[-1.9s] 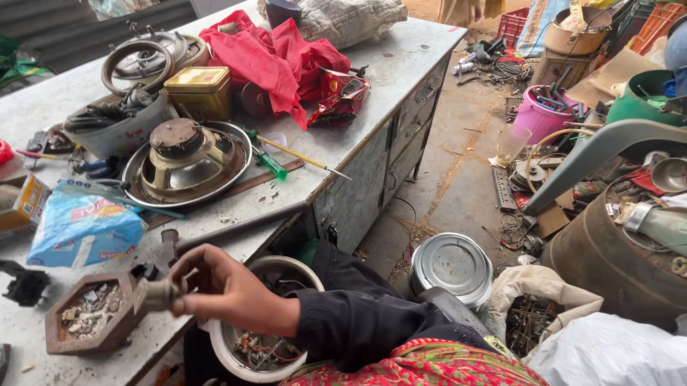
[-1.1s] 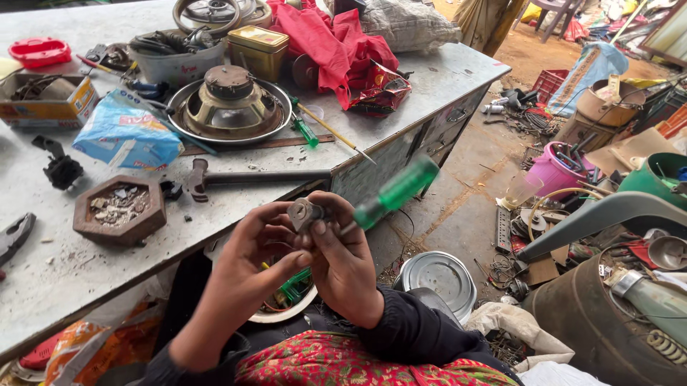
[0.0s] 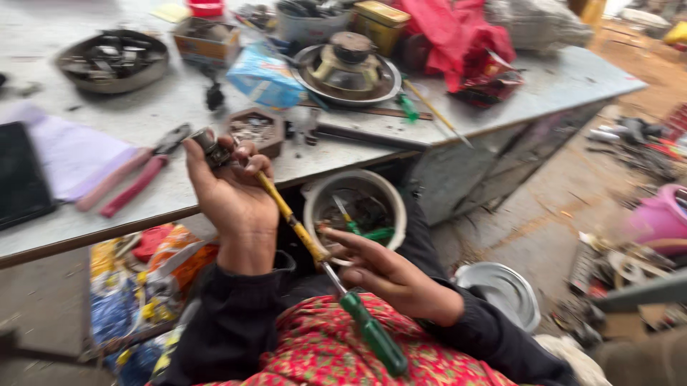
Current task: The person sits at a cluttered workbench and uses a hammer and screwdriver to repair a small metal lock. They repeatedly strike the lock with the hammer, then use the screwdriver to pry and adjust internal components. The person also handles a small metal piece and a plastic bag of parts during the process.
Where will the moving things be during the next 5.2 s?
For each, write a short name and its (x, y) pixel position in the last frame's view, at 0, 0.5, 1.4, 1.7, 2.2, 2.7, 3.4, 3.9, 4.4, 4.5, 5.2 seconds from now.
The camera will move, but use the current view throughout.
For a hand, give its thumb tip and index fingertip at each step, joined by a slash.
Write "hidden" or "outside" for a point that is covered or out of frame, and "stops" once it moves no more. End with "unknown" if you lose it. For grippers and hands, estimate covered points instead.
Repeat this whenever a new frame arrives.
small cylindrical metal lock: (211, 149) (176, 142) (226, 178) (226, 169) (231, 178) (226, 193) (252, 177) (256, 174) (236, 181) (244, 181) (241, 198)
long screwdriver with yellow shaft and green handle: (315, 251) (363, 240) (380, 279) (384, 269) (379, 282) (373, 288) (366, 281) (366, 266) (368, 271) (371, 270) (365, 276)
left hand: (184, 147)/(222, 147) (160, 142)/(172, 124) (189, 153)/(208, 139) (187, 153)/(216, 142) (197, 159)/(217, 137) (204, 158)/(218, 126) (232, 149)/(226, 106) (232, 172)/(235, 143) (207, 156)/(239, 157) (221, 154)/(239, 146) (199, 176)/(219, 155)
right hand: (349, 278)/(326, 235) (434, 317)/(407, 264) (448, 349)/(420, 306) (451, 342)/(429, 299) (447, 349)/(425, 306) (446, 358)/(417, 312) (440, 358)/(412, 312) (424, 347)/(409, 294) (419, 342)/(412, 296) (419, 340)/(412, 296) (419, 343)/(408, 303)

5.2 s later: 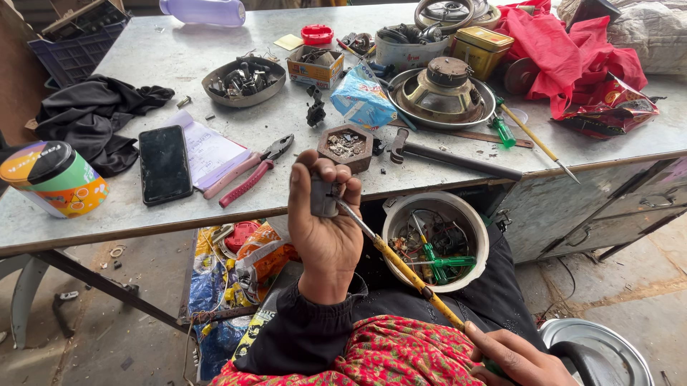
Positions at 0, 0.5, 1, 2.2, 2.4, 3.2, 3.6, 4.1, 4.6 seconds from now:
small cylindrical metal lock: (324, 195) (318, 199) (316, 195) (276, 204) (275, 202) (290, 193) (287, 202) (284, 213) (231, 178)
long screwdriver with yellow shaft and green handle: (425, 291) (423, 300) (391, 297) (387, 301) (387, 305) (403, 300) (395, 302) (385, 300) (342, 280)
left hand: (295, 173)/(311, 157) (343, 179)/(327, 150) (298, 171)/(287, 154) (251, 173)/(255, 161) (251, 174)/(250, 157) (265, 170)/(316, 127) (249, 175)/(270, 166) (264, 191)/(242, 171) (200, 154)/(157, 123)
right hand: (477, 372)/(469, 326) outside/(476, 339) outside/(443, 341) outside/(438, 340) outside/(439, 343) (459, 367)/(450, 334) (458, 375)/(446, 338) (442, 384)/(430, 335) (393, 344)/(380, 313)

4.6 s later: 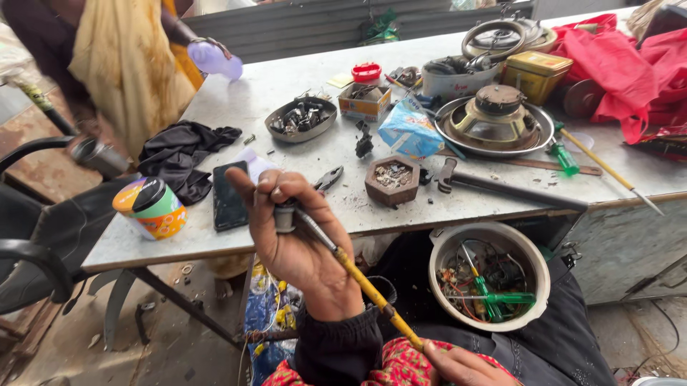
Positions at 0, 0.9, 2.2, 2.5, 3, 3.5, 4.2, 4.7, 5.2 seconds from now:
small cylindrical metal lock: (284, 216) (335, 207) (331, 227) (327, 236) (323, 238) (321, 237) (341, 231) (367, 235) (387, 236)
long screwdriver with yellow shaft and green handle: (388, 310) (439, 305) (460, 337) (459, 334) (459, 334) (459, 328) (461, 332) (473, 344) (496, 345)
left hand: (260, 196)/(228, 171) (323, 179)/(353, 170) (279, 193)/(339, 215) (270, 213)/(334, 223) (265, 220)/(330, 220) (268, 222)/(325, 217) (315, 207)/(347, 215) (353, 204)/(379, 223) (389, 202)/(401, 232)
right hand: (442, 383)/(427, 349) outside/(489, 348) outside/(512, 373) outside/(508, 369) outside/(506, 371) outside/(502, 364) outside/(503, 370) outside outside

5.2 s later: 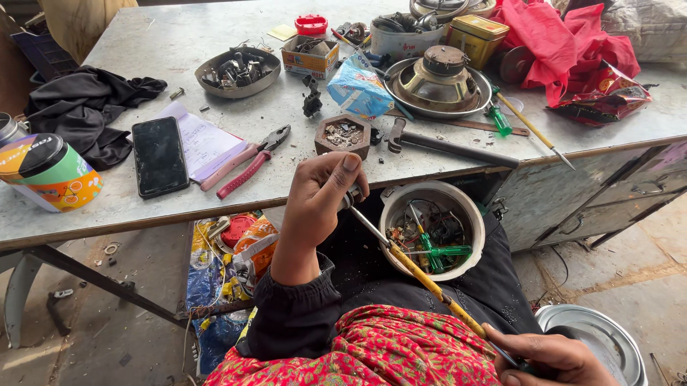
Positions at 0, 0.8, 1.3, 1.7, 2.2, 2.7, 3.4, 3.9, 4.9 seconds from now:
small cylindrical metal lock: (349, 195) (348, 210) (336, 160) (342, 139) (347, 134) (354, 130) (359, 131) (364, 131) (392, 153)
long screwdriver with yellow shaft and green handle: (444, 297) (448, 311) (465, 272) (471, 243) (473, 240) (465, 236) (462, 237) (462, 239) (465, 256)
left hand: (352, 157)/(363, 191) (370, 185)/(383, 205) (311, 135)/(342, 139) (358, 143)/(343, 125) (340, 135)/(346, 118) (362, 140)/(346, 113) (368, 145)/(355, 120) (370, 144)/(357, 118) (395, 168)/(386, 142)
right hand: (510, 380)/(496, 338) (528, 385)/(505, 352) (524, 363)/(509, 313) (516, 331)/(504, 283) (514, 328)/(508, 283) (497, 319)/(496, 275) (497, 320)/(495, 276) (499, 327)/(494, 280) (511, 353)/(497, 296)

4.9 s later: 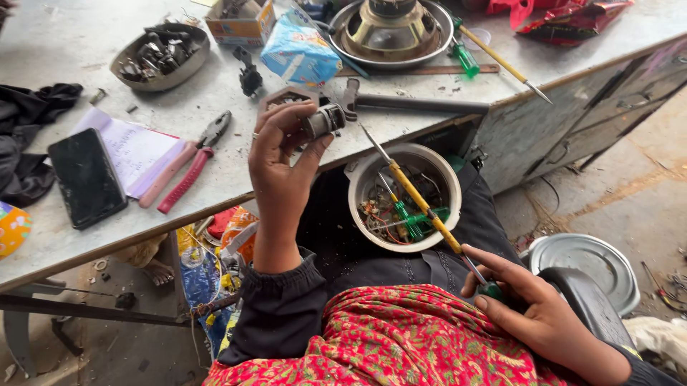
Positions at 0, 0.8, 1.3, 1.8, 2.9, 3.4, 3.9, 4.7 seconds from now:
small cylindrical metal lock: (323, 121) (323, 135) (295, 156) (301, 164) (263, 127) (245, 131) (257, 122) (229, 192)
long screwdriver with yellow shaft and green handle: (433, 216) (427, 216) (426, 216) (423, 216) (417, 218) (422, 214) (424, 213) (407, 217)
left hand: (331, 138)/(313, 110) (316, 147)/(310, 108) (267, 152)/(292, 119) (283, 168)/(295, 127) (234, 126)/(257, 113) (218, 127)/(238, 115) (263, 137)/(231, 112) (196, 179)/(243, 161)
right hand: (487, 308)/(469, 252) (483, 307)/(465, 250) (483, 310)/(462, 250) (481, 310)/(459, 251) (475, 306)/(456, 251) (472, 302)/(455, 252) (474, 303)/(457, 250) (462, 295)/(450, 250)

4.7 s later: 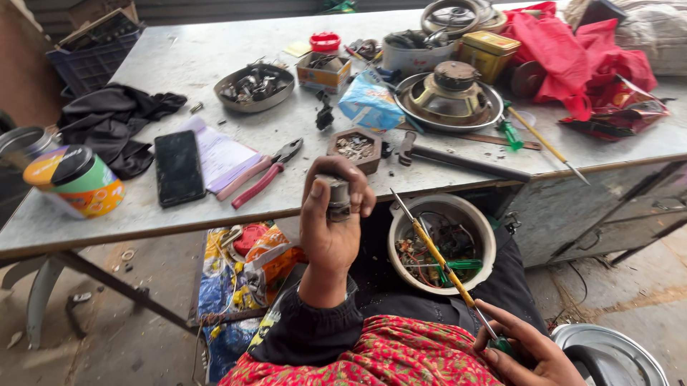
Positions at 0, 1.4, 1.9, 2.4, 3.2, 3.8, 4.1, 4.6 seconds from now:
small cylindrical metal lock: (335, 197) (347, 227) (346, 226) (345, 218) (330, 239) (359, 175) (369, 162) (379, 152)
long screwdriver with yellow shaft and green handle: (445, 267) (478, 335) (485, 330) (465, 326) (452, 344) (472, 287) (483, 277) (516, 247)
left hand: (317, 182)/(349, 177) (317, 197)/(369, 208) (306, 211)/(377, 213) (310, 199)/(365, 201) (281, 244)/(341, 211) (341, 166)/(353, 153) (360, 161)/(369, 139) (389, 167)/(369, 129)
right hand: (491, 355)/(483, 308) (542, 385)/(523, 343) outside/(531, 348) outside/(508, 356) outside/(503, 372) (524, 383)/(514, 327) (534, 374)/(525, 322) (563, 350)/(541, 312)

